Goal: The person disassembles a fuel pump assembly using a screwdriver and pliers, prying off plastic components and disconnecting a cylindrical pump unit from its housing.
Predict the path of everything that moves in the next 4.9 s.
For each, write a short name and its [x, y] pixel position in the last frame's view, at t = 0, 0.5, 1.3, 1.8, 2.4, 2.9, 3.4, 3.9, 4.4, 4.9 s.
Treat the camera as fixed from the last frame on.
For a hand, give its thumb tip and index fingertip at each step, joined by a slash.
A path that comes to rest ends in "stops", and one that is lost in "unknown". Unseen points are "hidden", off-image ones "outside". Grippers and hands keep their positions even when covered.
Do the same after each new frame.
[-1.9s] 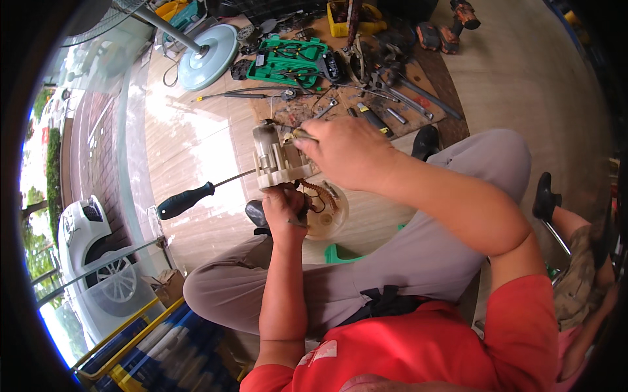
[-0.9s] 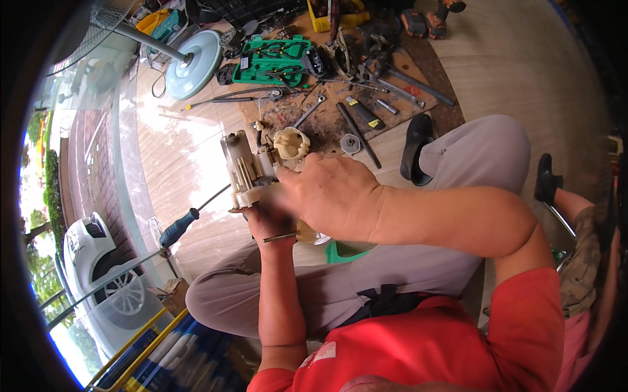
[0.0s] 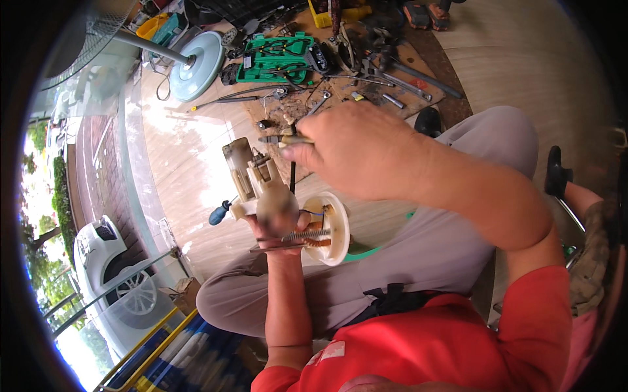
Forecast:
white plastic fuel pump assembly: [270, 194] [237, 268] [282, 212] [275, 181] [277, 176] [270, 182] [265, 171] [251, 175] [248, 175] [262, 168]
blue-handled screwdriver: [225, 207] [226, 216] [324, 196] [324, 196] [324, 196] [328, 206] [290, 178] [222, 294] [187, 309] [189, 297]
yellow-handled pliers: [285, 140] [274, 159] [288, 88] [354, 113] [355, 144] [354, 162] stops
left hand: [235, 213]/[268, 189] [222, 261]/[232, 264] [237, 218]/[273, 211] [290, 191]/[290, 186] [296, 194]/[286, 188] [292, 193]/[286, 186] [274, 188]/[268, 189] [265, 189]/[250, 186] [266, 187]/[248, 180] [279, 185]/[263, 185]
right hand: [294, 156]/[325, 152] [299, 184]/[326, 161] [321, 116]/[316, 97] [365, 119]/[367, 102] [346, 169]/[343, 159] [339, 202]/[336, 196] [362, 146]/[360, 130] [344, 220]/[325, 199] [320, 234]/[302, 202] [323, 214]/[301, 187]

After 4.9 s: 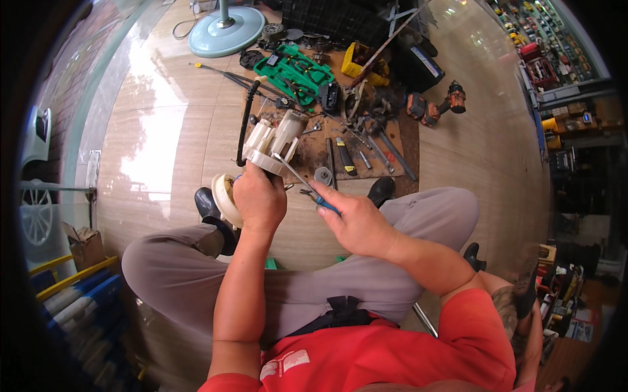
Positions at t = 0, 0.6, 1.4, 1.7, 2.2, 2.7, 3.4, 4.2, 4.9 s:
white plastic fuel pump assembly: [270, 149] [268, 151] [280, 182] [283, 183] [298, 186] [286, 174] [299, 177] [321, 194] [331, 197]
blue-handled screwdriver: [316, 196] [314, 188] [356, 190] [383, 204] [390, 198] [383, 195] [429, 156] [422, 160] [425, 153]
left hand: [274, 173]/[262, 165] [278, 174]/[270, 161] [293, 203]/[278, 193] [291, 204]/[283, 192] [306, 203]/[294, 197] [294, 192]/[286, 188] [283, 178]/[293, 199] [301, 193]/[305, 214] [311, 197]/[318, 210]
right hand: [323, 212]/[314, 180] [320, 201]/[310, 173] [339, 214]/[321, 194] [332, 220]/[317, 203] [348, 216]/[331, 196] [331, 207]/[317, 195] [347, 159]/[354, 155] [337, 154]/[341, 158] [331, 156]/[344, 159]

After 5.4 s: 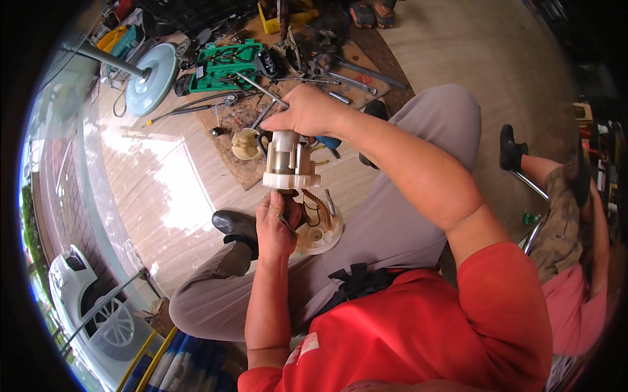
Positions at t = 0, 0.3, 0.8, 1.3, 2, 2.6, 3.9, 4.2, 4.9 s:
white plastic fuel pump assembly: [291, 171] [289, 134] [291, 120] [310, 113] [269, 134] [238, 154] [265, 153] [250, 136] [241, 159]
metal cylindrical pump unit: hidden [243, 171] [188, 219] [184, 250] [261, 175] [251, 168] [212, 193] [217, 205] [296, 218]
blue-handled screwdriver: [283, 103] [307, 81] [325, 64] [327, 38] [302, 86] [289, 142] [263, 159] [274, 135] [282, 123]
left hand: [269, 188]/[291, 204] [252, 204]/[270, 184] [231, 223]/[220, 202] [234, 256]/[210, 226] [277, 174]/[262, 162] [271, 173]/[260, 166] [229, 193]/[235, 173] [238, 204]/[230, 176] [309, 200]/[281, 185]
right hand: [265, 128]/[284, 124] [279, 87]/[292, 96] [314, 56]/[301, 71] [329, 42]/[304, 58] [278, 102]/[286, 89] [275, 163]/[272, 150] [279, 168]/[278, 156] [274, 145]/[273, 133] [273, 136]/[270, 124]

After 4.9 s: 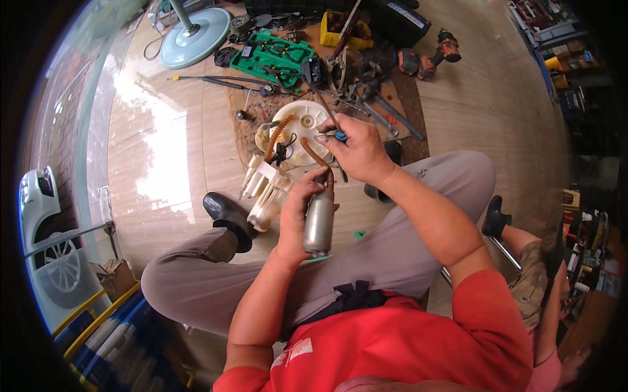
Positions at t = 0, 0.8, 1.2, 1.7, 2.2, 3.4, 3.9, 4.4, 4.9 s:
white plastic fuel pump assembly: [286, 147] [314, 128] [302, 135] [295, 138] [293, 139] [290, 148] [279, 173] [262, 158] [254, 139]
metal cylindrical pump unit: [319, 221] [328, 205] [323, 206] [320, 198] [322, 198] [300, 192] [275, 188] [281, 185] [288, 188]
blue-handled screwdriver: [338, 130] [329, 135] [327, 134] [321, 146] [329, 143] [335, 137] [331, 155] [325, 162] [326, 158]
left hand: [333, 209]/[320, 186] [338, 208]/[324, 175] [329, 206]/[329, 173] [325, 205]/[323, 171] [326, 205]/[324, 172] [265, 169]/[301, 160] [246, 176]/[270, 165] [250, 173]/[278, 161] [255, 169]/[283, 154]
right hand: [324, 139]/[327, 127] [335, 140]/[327, 130] [327, 143]/[326, 129] [324, 151]/[316, 137] [329, 150]/[321, 134] [324, 152]/[324, 134] [317, 169]/[316, 153] [313, 177]/[312, 162] [313, 173]/[314, 159]

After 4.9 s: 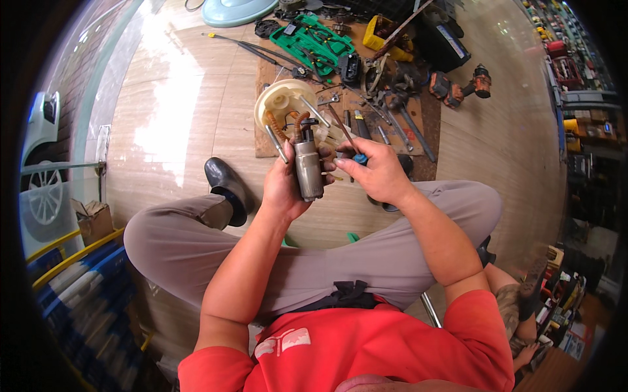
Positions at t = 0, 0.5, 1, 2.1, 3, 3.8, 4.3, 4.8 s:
white plastic fuel pump assembly: [289, 113] [293, 110] [303, 111] [312, 121] [309, 121] [309, 123] [351, 140] [358, 132]
metal cylindrical pump unit: [308, 171] [320, 175] [330, 181] [337, 185] [337, 184] [324, 192] [332, 210] [340, 201]
blue-handled screwdriver: [356, 152] [362, 147] [369, 145] [376, 145] [375, 145] [382, 136] [387, 131] [386, 120]
left hand: [281, 143]/[311, 137] [304, 151]/[319, 130] [323, 175]/[330, 136] [330, 183]/[337, 143] [338, 181]/[337, 143] [337, 179]/[332, 148] [336, 197]/[355, 172] [329, 175]/[353, 170]
right hand: [340, 163]/[343, 150] [346, 157]/[349, 144] [351, 154]/[354, 143] [354, 151]/[355, 142] [354, 152]/[356, 141] [363, 139]/[362, 137] [370, 150]/[363, 125] [373, 129]/[378, 115]

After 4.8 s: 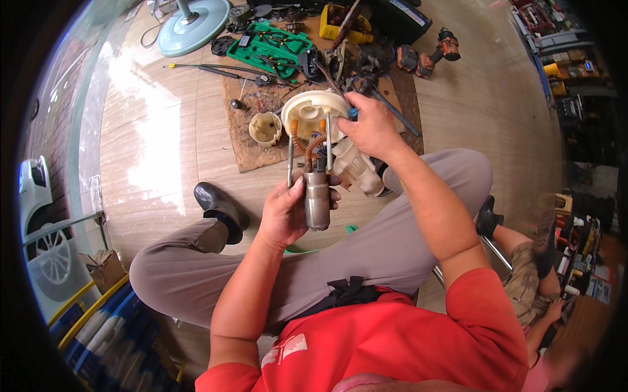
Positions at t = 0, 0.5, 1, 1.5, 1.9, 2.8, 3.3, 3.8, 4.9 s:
white plastic fuel pump assembly: [322, 127] [325, 129] [317, 133] [300, 145] [307, 159] [310, 159] [313, 156] [310, 152] [316, 154]
metal cylindrical pump unit: [317, 201] [301, 188] [298, 186] [303, 198] [302, 226] [283, 224] [244, 215] [279, 186] [292, 218]
blue-handled screwdriver: [349, 108] [346, 111] [329, 120] [326, 153] [333, 135] [330, 134] [322, 140] [323, 132] [334, 117]
left hand: [300, 179]/[325, 167] [311, 186]/[308, 168] [302, 202]/[306, 173] [316, 204]/[315, 187] [312, 193]/[326, 205] [295, 198]/[301, 205] [289, 182]/[280, 187] [293, 178]/[284, 178] [268, 167]/[301, 167]
right hand: [338, 121]/[340, 105] [340, 122]/[348, 110] [338, 133]/[338, 116] [334, 144]/[325, 122] [329, 151]/[320, 123] [320, 157]/[332, 138] [317, 153]/[339, 142] [316, 144]/[335, 133] [328, 136]/[339, 125]

